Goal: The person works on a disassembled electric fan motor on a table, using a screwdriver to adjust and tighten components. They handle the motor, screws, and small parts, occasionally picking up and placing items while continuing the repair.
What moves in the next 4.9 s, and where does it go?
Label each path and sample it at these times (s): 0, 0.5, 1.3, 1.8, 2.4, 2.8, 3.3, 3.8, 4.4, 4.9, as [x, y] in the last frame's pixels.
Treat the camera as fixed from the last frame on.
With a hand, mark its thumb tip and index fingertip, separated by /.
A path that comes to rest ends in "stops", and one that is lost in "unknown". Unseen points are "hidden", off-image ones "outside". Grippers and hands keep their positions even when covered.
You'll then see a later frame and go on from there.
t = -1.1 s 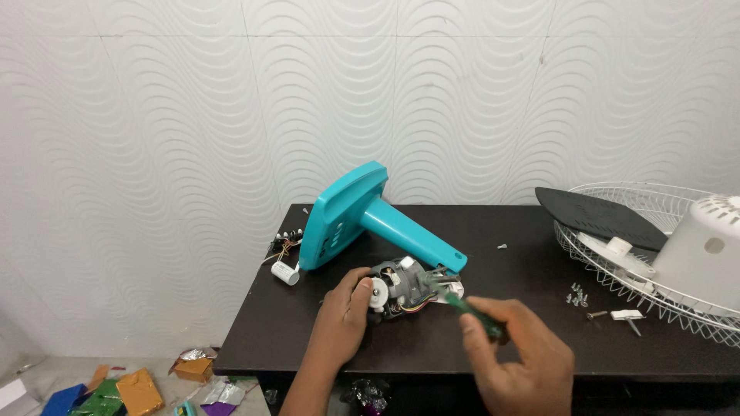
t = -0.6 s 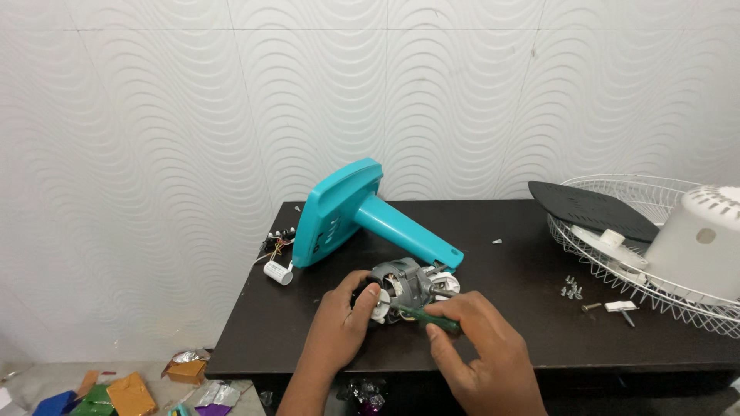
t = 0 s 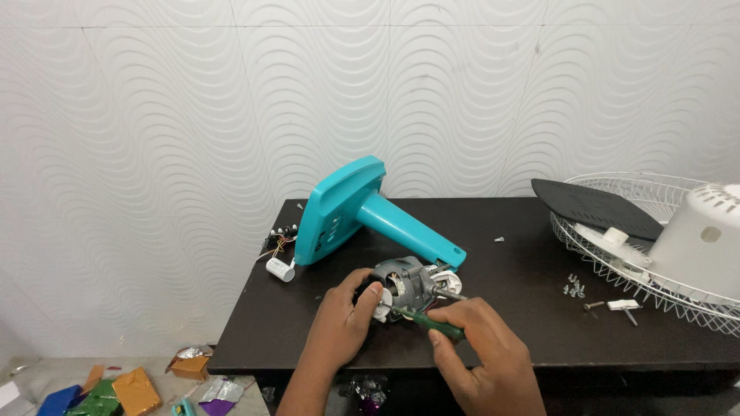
green-handled screwdriver: [427, 320] [428, 325] [429, 339] [432, 338] [435, 348] [434, 349] [439, 350] [436, 353] [424, 345] [424, 347]
left hand: [379, 284]/[380, 278] [380, 285]/[379, 278] [389, 293]/[379, 276] [380, 286]/[385, 286] [384, 290]/[384, 284] [390, 293]/[387, 285] stops
right hand: [435, 335]/[433, 315] [436, 338]/[434, 320] [446, 345]/[446, 349] [441, 335]/[446, 342] [453, 349]/[448, 327] [441, 352]/[449, 356] [437, 351]/[446, 348] [429, 354]/[433, 343] [422, 364]/[429, 346] [428, 346]/[412, 365]

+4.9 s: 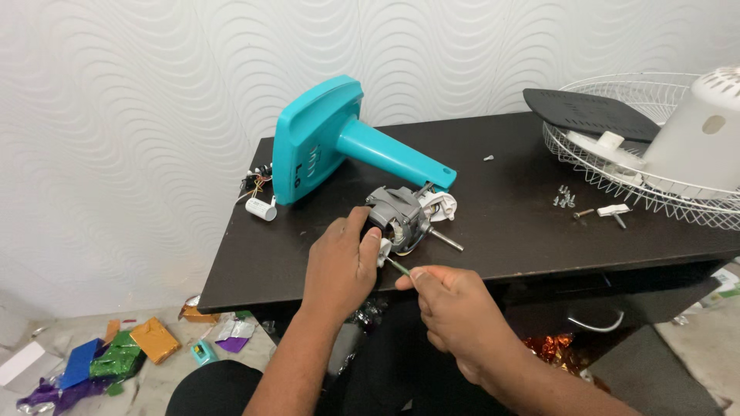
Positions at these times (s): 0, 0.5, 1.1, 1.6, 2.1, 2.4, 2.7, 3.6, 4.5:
grey metal fan motor: [400, 217] [396, 215] [394, 209] [382, 213] [389, 218] stops
green-handled screwdriver: [409, 273] [456, 270] [504, 214] [500, 228] stops
left hand: [374, 227]/[368, 211] [388, 237]/[361, 202] [379, 222]/[357, 204] [373, 225]/[351, 216] [379, 233]/[352, 213] [380, 231]/[352, 216] stops
right hand: [415, 272]/[401, 292] [467, 276]/[455, 265] [501, 221]/[510, 211] [555, 207]/[557, 204] [585, 210]/[582, 197] [603, 201]/[596, 192] [592, 202]/[589, 194] [572, 213]/[572, 202] [588, 203]/[590, 203]

